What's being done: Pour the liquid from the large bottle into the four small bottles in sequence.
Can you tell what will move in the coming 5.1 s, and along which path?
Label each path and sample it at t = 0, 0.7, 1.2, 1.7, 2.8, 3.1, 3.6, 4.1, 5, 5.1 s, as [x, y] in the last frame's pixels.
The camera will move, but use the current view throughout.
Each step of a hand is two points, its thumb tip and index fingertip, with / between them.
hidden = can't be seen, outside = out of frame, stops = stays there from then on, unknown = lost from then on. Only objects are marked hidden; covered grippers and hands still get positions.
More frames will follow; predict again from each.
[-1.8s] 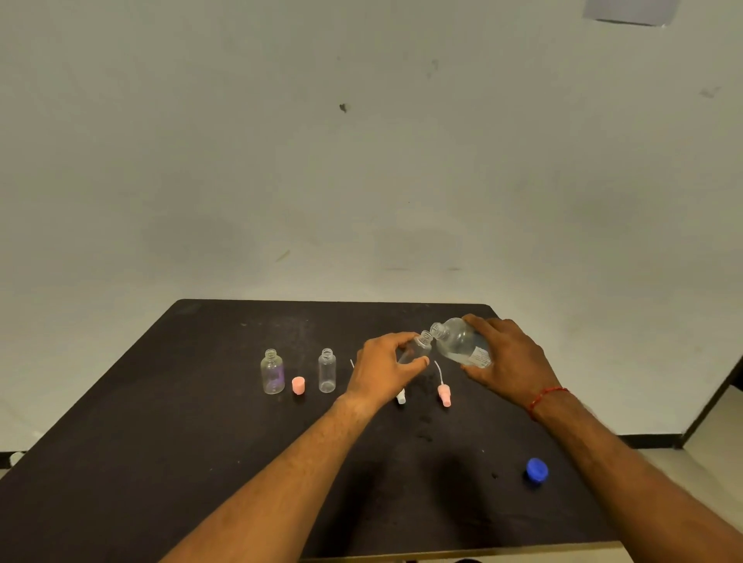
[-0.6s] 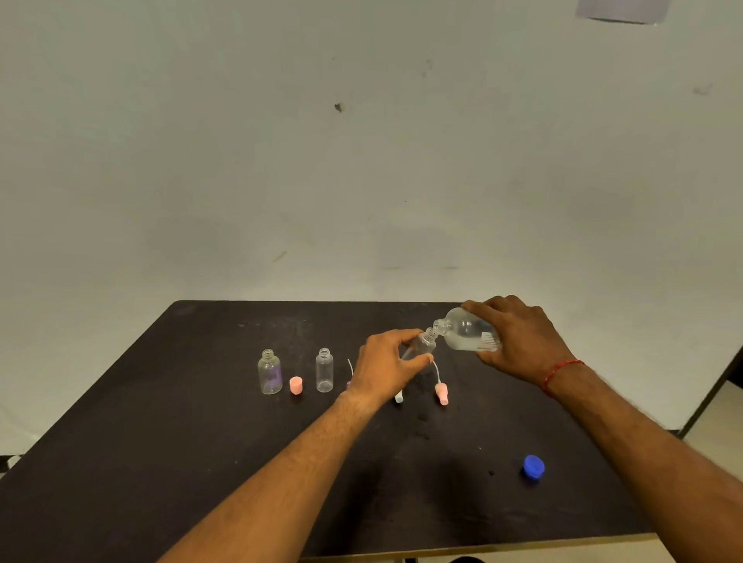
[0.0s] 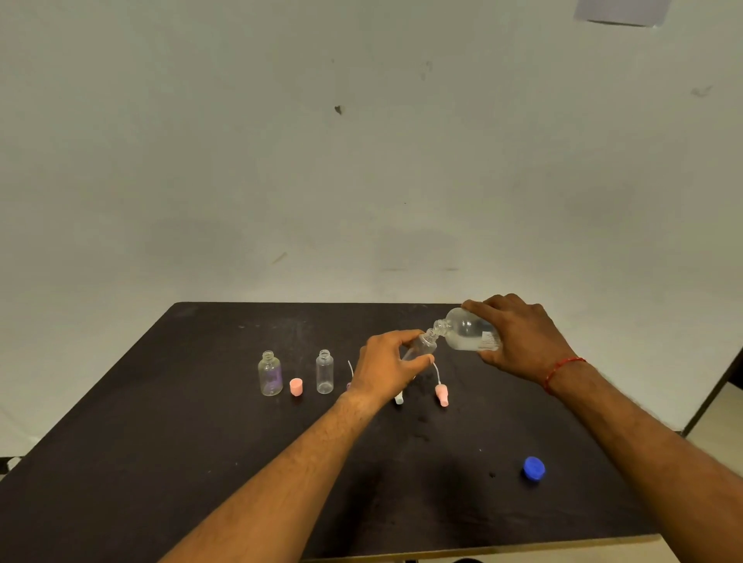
large clear plastic bottle: [472, 331] [472, 331] [472, 331] [472, 330] [476, 332] [478, 337] [497, 364] [505, 386] [492, 382] [487, 381]
small clear slim bottle: [419, 347] [419, 348] [418, 348] [419, 348] [423, 349] [428, 349] [431, 365] [424, 376] stops
left hand: [432, 353]/[430, 334] [431, 355]/[430, 339] [431, 356]/[429, 338] [432, 357]/[432, 336] [436, 357]/[436, 340] [439, 356]/[436, 336] [441, 367]/[433, 346] [432, 378]/[425, 365] [388, 353]/[386, 356] [380, 353]/[370, 352]
right hand: [479, 350]/[466, 302] [477, 350]/[465, 302] [476, 350]/[464, 301] [477, 349]/[465, 302] [479, 351]/[468, 302] [481, 357]/[472, 308] [481, 382]/[498, 339] [485, 396]/[509, 360] [472, 395]/[496, 356] [467, 394]/[490, 354]

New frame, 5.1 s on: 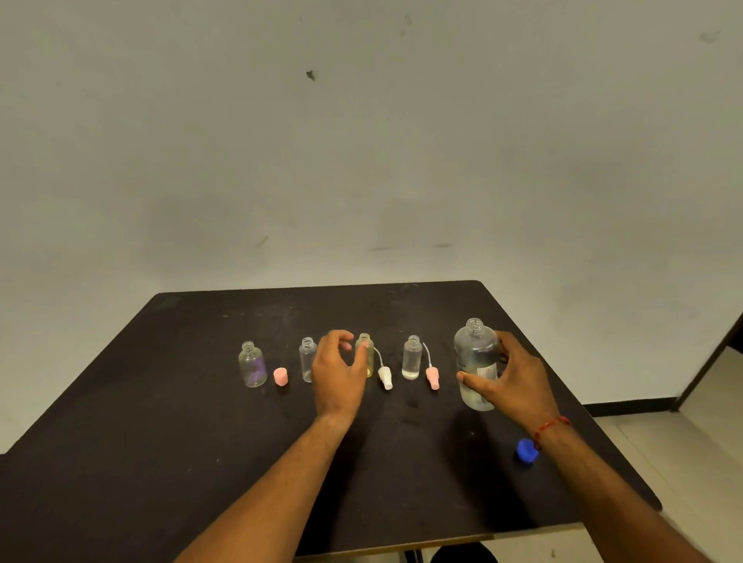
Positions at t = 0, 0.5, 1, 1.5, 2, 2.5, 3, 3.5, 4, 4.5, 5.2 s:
large clear plastic bottle: [477, 363] [462, 359] [439, 337] [422, 325] [416, 319] [415, 316] [415, 313] stops
small yellowish bottle: [366, 353] [364, 351] [376, 335] [365, 334] stops
left hand: [364, 339]/[355, 338] [373, 356]/[366, 347] [390, 343]/[379, 325] [381, 343]/[368, 318] stops
right hand: [457, 378]/[481, 335] [442, 374]/[466, 330] [418, 359]/[432, 309] [413, 351]/[418, 296] [413, 344]/[410, 291] [417, 336]/[406, 285] [418, 330]/[405, 279] [424, 326]/[406, 277] stops

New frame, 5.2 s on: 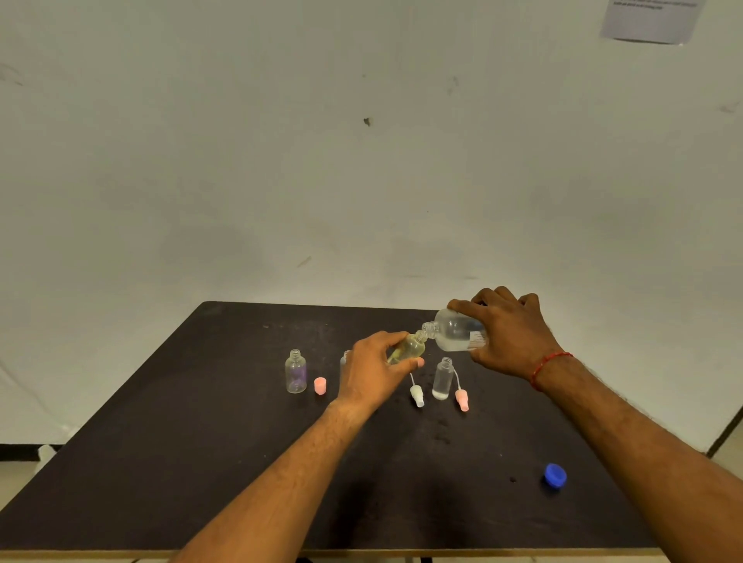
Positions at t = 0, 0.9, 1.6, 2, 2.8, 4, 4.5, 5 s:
large clear plastic bottle: [460, 330] [462, 330] [464, 331] [465, 335] [498, 384] [471, 377] [452, 371] [427, 344]
small yellowish bottle: [407, 348] [410, 348] [411, 349] [413, 349] [400, 373] stops
small clear slim bottle: [344, 366] [344, 366] [344, 366] [344, 366] [344, 366] [344, 366] [352, 365] [370, 348]
left hand: [423, 357]/[409, 332] [424, 357]/[411, 331] [426, 358]/[413, 333] [427, 358]/[418, 334] [410, 378]/[403, 368] [356, 365]/[337, 353] [360, 367]/[348, 353] [382, 352]/[373, 332]
right hand: [468, 344]/[452, 298] [470, 342]/[453, 296] [470, 343]/[455, 296] [468, 352]/[461, 303] [478, 396]/[498, 356] [453, 393]/[472, 351] [434, 386]/[454, 341] [419, 366]/[426, 315]

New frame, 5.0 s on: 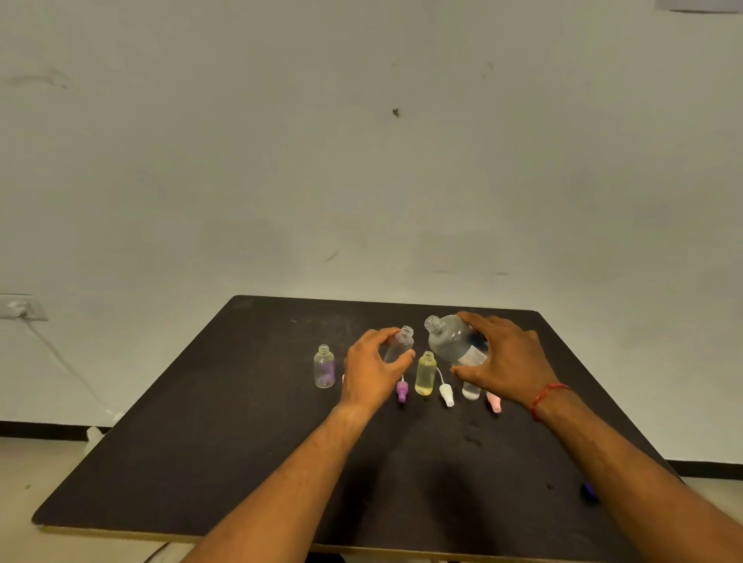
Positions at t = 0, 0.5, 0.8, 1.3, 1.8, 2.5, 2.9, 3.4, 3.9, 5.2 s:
large clear plastic bottle: [459, 344] [453, 336] [454, 334] [457, 330] [459, 326] stops
right hand: [450, 365]/[457, 313] [445, 359]/[450, 305] [450, 353]/[446, 302] [463, 347]/[447, 296] [466, 341]/[446, 291] [467, 338]/[445, 292] [469, 336]/[445, 291] [470, 337]/[446, 293] stops

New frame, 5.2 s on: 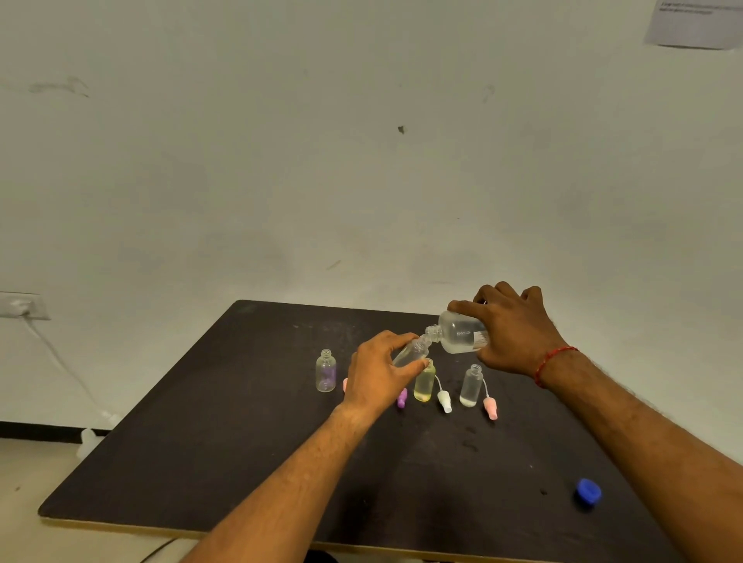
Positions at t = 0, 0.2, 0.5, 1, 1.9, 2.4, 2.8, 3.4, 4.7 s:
large clear plastic bottle: [463, 332] [464, 332] [464, 336] [476, 370] [474, 387] [466, 383] [436, 377] [422, 372] [444, 337]
small clear slim bottle: [411, 352] [411, 352] [412, 352] [394, 362] [381, 369] [376, 365] stops
small bottle with purple label: [325, 371] [325, 371] [325, 371] [325, 371] [325, 371] [325, 371] [325, 371] [331, 362] [386, 355]
left hand: [427, 356]/[417, 333] [427, 357]/[417, 333] [427, 358]/[416, 333] [404, 364]/[393, 340] [387, 377]/[376, 356] [375, 367]/[363, 355] [332, 368]/[314, 356] [343, 369]/[332, 355] [400, 365]/[388, 336]
right hand: [475, 342]/[450, 301] [476, 344]/[450, 301] [472, 352]/[454, 303] [457, 380]/[476, 338] [455, 401]/[478, 361] [446, 396]/[468, 356] [416, 392]/[438, 350] [404, 385]/[425, 342] [447, 352]/[433, 305]

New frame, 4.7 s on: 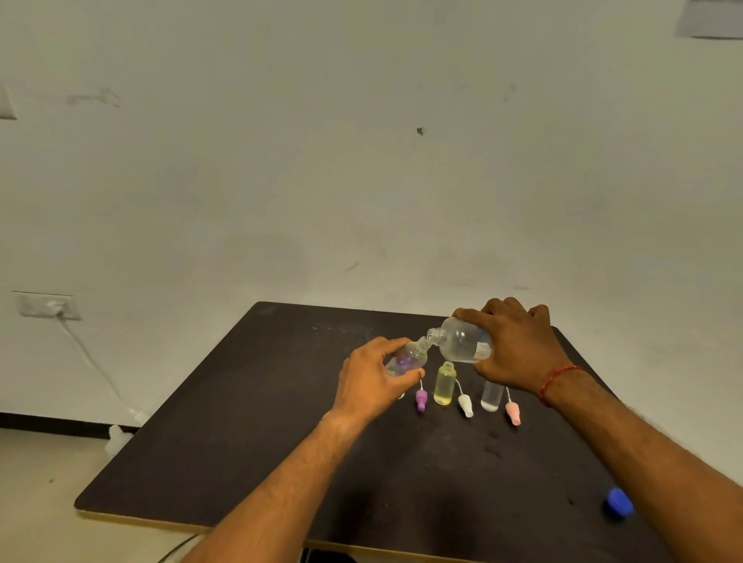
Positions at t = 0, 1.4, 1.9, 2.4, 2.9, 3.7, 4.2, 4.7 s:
right hand: [470, 356]/[455, 308] [488, 345]/[456, 303] [490, 346]/[457, 303] [491, 345]/[458, 302] [490, 343]/[457, 300] [494, 342]/[458, 300] stops

